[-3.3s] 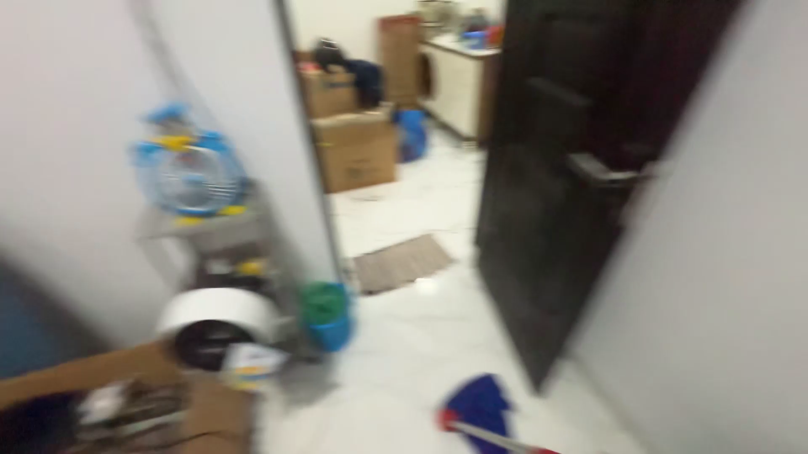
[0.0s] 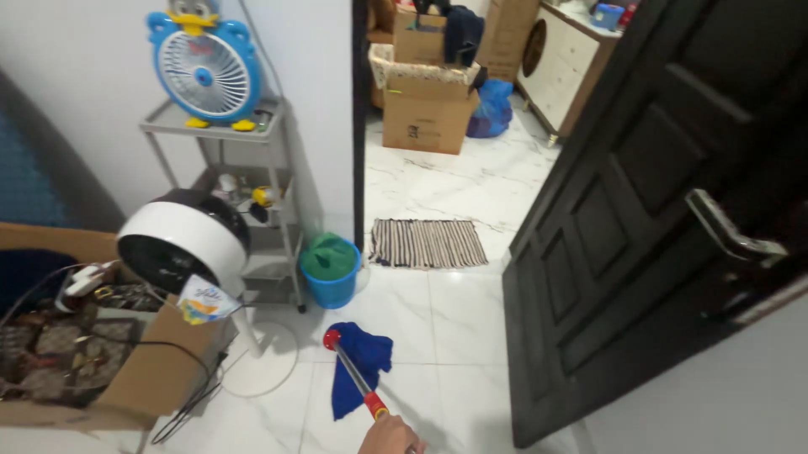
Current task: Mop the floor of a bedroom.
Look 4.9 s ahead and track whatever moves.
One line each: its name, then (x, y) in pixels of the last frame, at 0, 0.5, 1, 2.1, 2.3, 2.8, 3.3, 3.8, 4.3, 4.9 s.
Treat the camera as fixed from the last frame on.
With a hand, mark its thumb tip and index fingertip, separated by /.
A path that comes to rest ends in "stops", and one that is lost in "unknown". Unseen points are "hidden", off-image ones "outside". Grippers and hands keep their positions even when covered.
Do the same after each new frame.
mop with red grip and blue head: (372, 401) (406, 354) (425, 316) (656, 431) (665, 420) outside outside (748, 386) (640, 372) (671, 343)
black paneled door with silver handle: (644, 227) (644, 227) (644, 227) (644, 227) (644, 227) (644, 227) (660, 175) (612, 178) (545, 173) (479, 178)
left hand: (417, 447)/(409, 450) (439, 366)/(424, 375) (457, 354)/(444, 359) outside outside outside (730, 326)/(736, 318) (647, 304)/(650, 294) (619, 135)/(633, 52) (492, 82)/(466, 20)

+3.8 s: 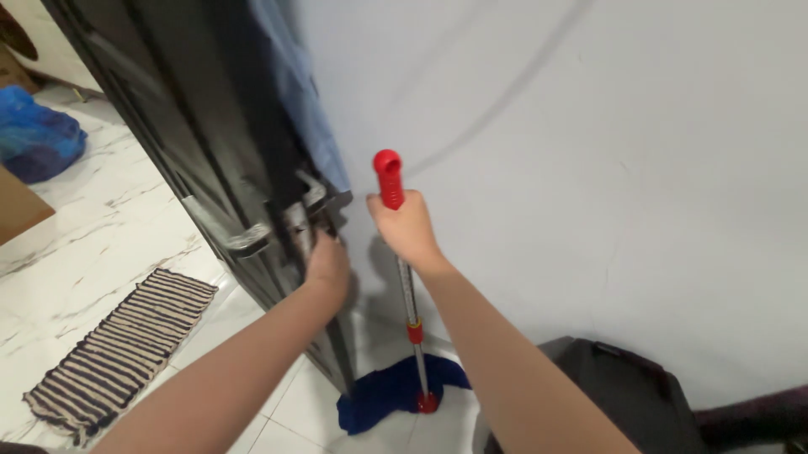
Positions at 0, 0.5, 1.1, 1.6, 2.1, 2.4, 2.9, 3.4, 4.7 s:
mop with red grip and blue head: (412, 313) (362, 381) (341, 423) (334, 355) (333, 344) (317, 335) (326, 292) (471, 387) (418, 324)
black paneled door with silver handle: (215, 177) (94, 298) (18, 356) (181, 309) stops
left hand: (333, 271)/(329, 259) (99, 265)/outside outside (391, 322)/(333, 281) (345, 320)/(347, 325) (343, 337)/(349, 335) (348, 325)/(348, 312) (466, 389)/(463, 392) (422, 349)/(422, 338)
right hand: (372, 196)/(379, 220) (287, 269)/(301, 284) (269, 191)/(310, 231) (360, 218)/(376, 247) (319, 343)/(347, 360) (350, 385)/(359, 382) (351, 351)/(362, 346) outside (461, 374)/(475, 373)

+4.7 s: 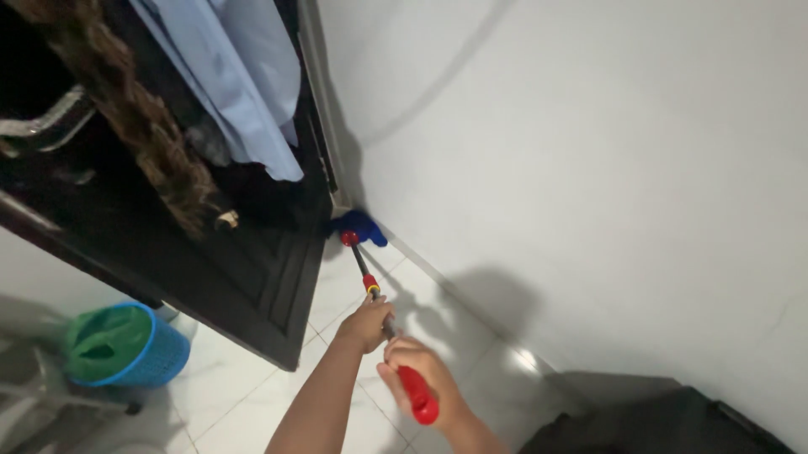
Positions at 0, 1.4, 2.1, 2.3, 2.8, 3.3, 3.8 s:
mop with red grip and blue head: (371, 286) outside (257, 433) outside outside outside (400, 316)
left hand: (386, 327)/(391, 314) outside (349, 407)/(343, 410) (364, 442)/outside outside outside (371, 337)/(392, 303)

